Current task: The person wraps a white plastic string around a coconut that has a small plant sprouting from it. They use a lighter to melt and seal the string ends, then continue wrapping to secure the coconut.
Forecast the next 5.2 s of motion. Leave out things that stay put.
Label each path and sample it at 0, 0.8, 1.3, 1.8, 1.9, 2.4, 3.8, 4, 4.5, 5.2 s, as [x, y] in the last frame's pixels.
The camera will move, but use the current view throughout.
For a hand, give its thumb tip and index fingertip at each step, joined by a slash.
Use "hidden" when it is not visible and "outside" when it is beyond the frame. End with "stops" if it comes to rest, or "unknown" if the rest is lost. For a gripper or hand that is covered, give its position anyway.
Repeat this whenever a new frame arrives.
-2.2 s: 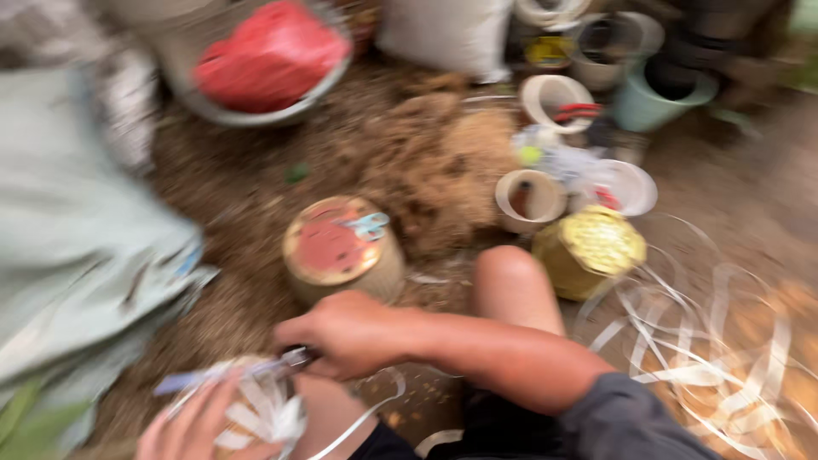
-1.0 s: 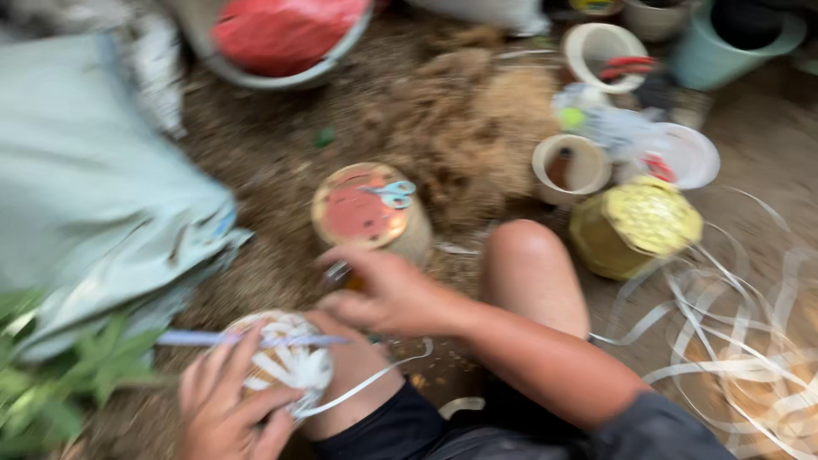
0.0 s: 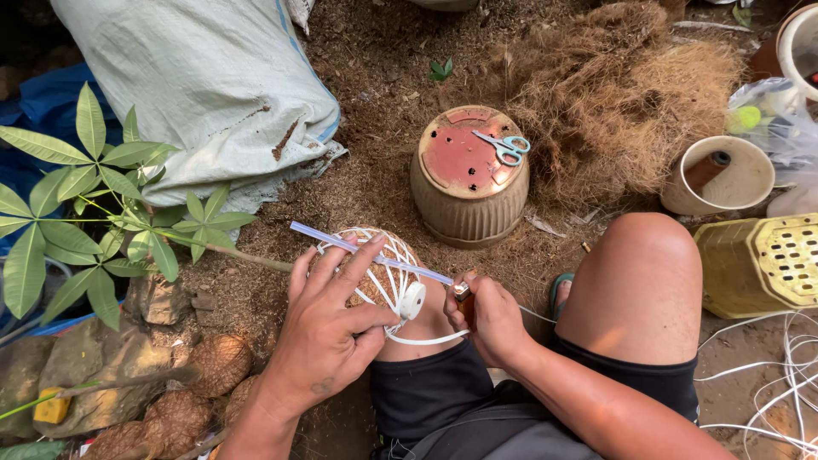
orange lighter: [465, 304] [461, 301] [460, 300] [460, 301] [460, 301] [460, 301] [459, 301] [459, 302] [459, 302] [464, 166]
right hand: [471, 280]/[456, 299] [464, 275]/[448, 303] [462, 275]/[446, 303] [463, 277]/[446, 304] [462, 277]/[446, 304] [461, 276]/[446, 306] [460, 276]/[445, 308] [460, 277]/[445, 308] [462, 276]/[446, 304] [472, 169]/[473, 162]

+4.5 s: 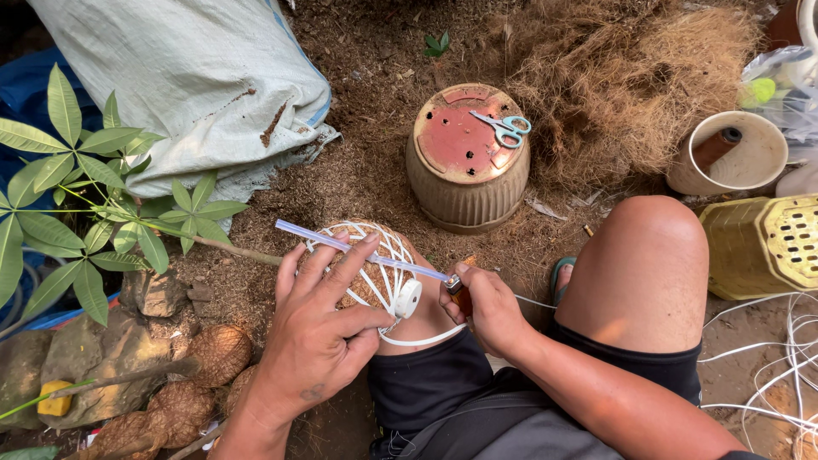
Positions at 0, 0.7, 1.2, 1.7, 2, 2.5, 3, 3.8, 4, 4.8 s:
translucent glue stick: [363, 250] [354, 247] [352, 242] [342, 246] [512, 169] [507, 304] [503, 325] [501, 334] [502, 332] [509, 325]
orange lighter: [459, 294] [464, 150] stops
white plastic string: [424, 342] [434, 337] [448, 333] [433, 336] [434, 339] [423, 336] stops
right hand: [462, 266]/[446, 295] [472, 152]/[472, 144] [431, 137]/[441, 142] [420, 283]/[426, 270] [485, 251]/[482, 245] [439, 301]/[433, 289] [436, 307]/[423, 293] [434, 311]/[417, 297] [435, 309]/[417, 295] [445, 304]/[422, 289]

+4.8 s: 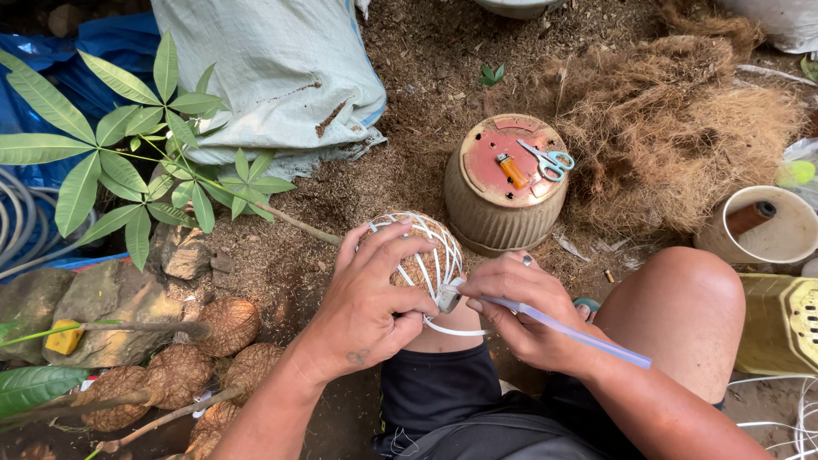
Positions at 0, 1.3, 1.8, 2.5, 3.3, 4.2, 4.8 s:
translucent glue stick: [557, 327] [507, 172] [525, 181] [535, 191] stops
white plastic string: [455, 332] [458, 333] [458, 327] [488, 291] [478, 275] [463, 264] [456, 253]
left hand: [417, 319]/[427, 316] [403, 319]/[412, 314] [404, 316]/[411, 312] [416, 311]/[438, 271] [429, 306]/[437, 277] [424, 308]/[431, 284] [424, 316]/[428, 289]
right hand: [481, 305]/[464, 286] [523, 203]/[525, 190] [527, 208]/[536, 209] [469, 298]/[485, 305] [482, 275]/[504, 280] [471, 261]/[492, 266] [453, 257]/[466, 263]

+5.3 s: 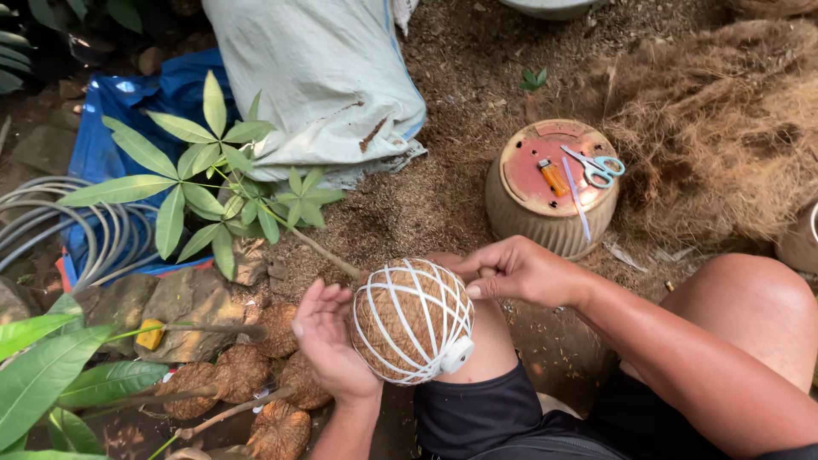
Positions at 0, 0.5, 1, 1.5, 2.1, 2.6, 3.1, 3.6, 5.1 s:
coconut fibre ball with sprouting plant: [410, 319] [398, 320] [413, 345] [390, 298] [394, 298] [406, 307] [408, 310] [393, 322] [418, 329]
white plastic string: [463, 289] [437, 306] [460, 344] [411, 339] [387, 363] [421, 385] [446, 321] [420, 299] [466, 269]
left hand: [299, 320]/[328, 280] [317, 276]/[369, 250] [352, 295]/[387, 255] [395, 245]/[371, 217] [399, 221]/[384, 200] [401, 222]/[390, 200] [411, 216]/[397, 207] [419, 220]/[404, 230] [456, 307]/[447, 286]
right hand: [470, 293]/[447, 274] [462, 329]/[437, 289] [481, 369]/[460, 342] [414, 351]/[409, 317] [407, 368]/[423, 363] [466, 409]/[478, 406] [468, 317]/[495, 315] [433, 314]/[438, 305] [482, 276]/[494, 271]

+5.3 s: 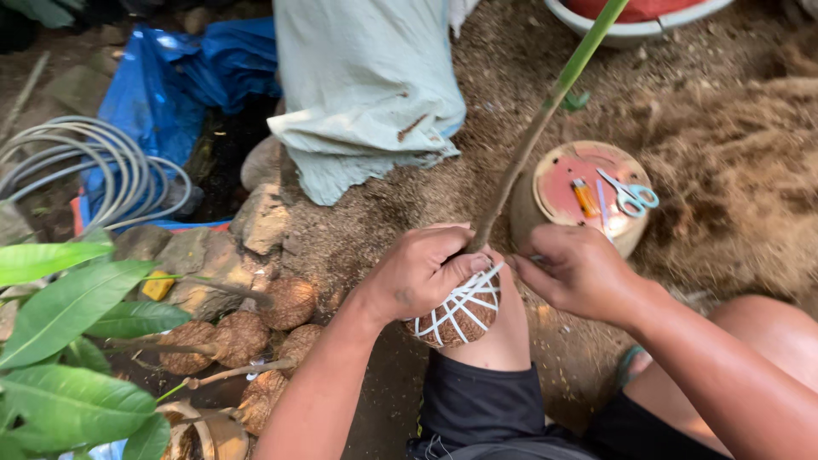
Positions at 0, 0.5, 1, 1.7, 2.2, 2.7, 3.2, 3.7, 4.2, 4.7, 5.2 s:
coconut fibre ball with sprouting plant: [452, 299] [442, 290] [448, 286] [461, 278] [459, 274] [442, 279] [448, 292] [447, 284] [456, 281] [451, 273] [452, 273]
white plastic string: [500, 264] [493, 286] [504, 286] [501, 250] [486, 268] [462, 282] [505, 307] [487, 300] [484, 298] [461, 315] [493, 320]
left hand: [488, 263]/[489, 254] [470, 260]/[481, 262] [479, 274]/[485, 268] [470, 251]/[477, 254] [410, 218]/[438, 241] [413, 226]/[424, 233] [405, 237]/[415, 245] [386, 223]/[401, 234] [377, 206]/[402, 213] [490, 330]/[490, 255] [465, 324]/[463, 260]
right hand: [518, 266]/[534, 262] [509, 295]/[526, 294] [527, 292]/[545, 292] [504, 252]/[521, 258] [494, 265]/[509, 277] [473, 283]/[493, 299] [527, 310]/[546, 327] [498, 301]/[510, 315] [490, 297]/[505, 316] [467, 294]/[477, 311] [510, 325]/[532, 344]

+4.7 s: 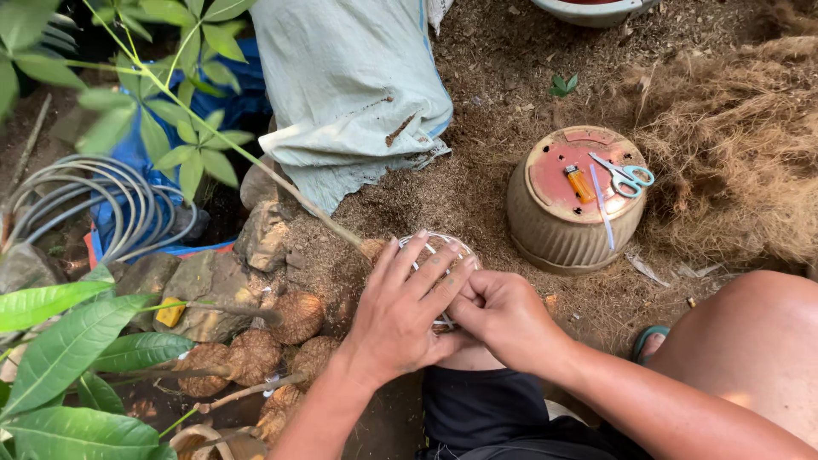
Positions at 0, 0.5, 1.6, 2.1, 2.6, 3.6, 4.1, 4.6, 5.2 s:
coconut fibre ball with sprouting plant: [428, 284] [431, 283] [413, 305] [410, 308] [422, 307] [413, 331] [398, 366] [415, 330] [412, 315]
white plastic string: [447, 322] [483, 322] [467, 315] [466, 314] [490, 306] [444, 283] [431, 327] [435, 343] [407, 345]
left hand: [474, 336]/[464, 262] [449, 332]/[438, 270] [404, 372]/[370, 313] [439, 345]/[426, 283] [443, 349]/[437, 292] [381, 383]/[390, 324] [324, 340]/[380, 318] [346, 272]/[372, 282] [414, 237]/[402, 242]
right hand: [451, 301]/[463, 316] [500, 326]/[524, 343] [471, 318]/[452, 260] [465, 328]/[442, 260] [515, 297]/[544, 293] [449, 286]/[432, 276] [437, 338]/[420, 316] [449, 365]/[435, 326] [420, 354]/[433, 338]

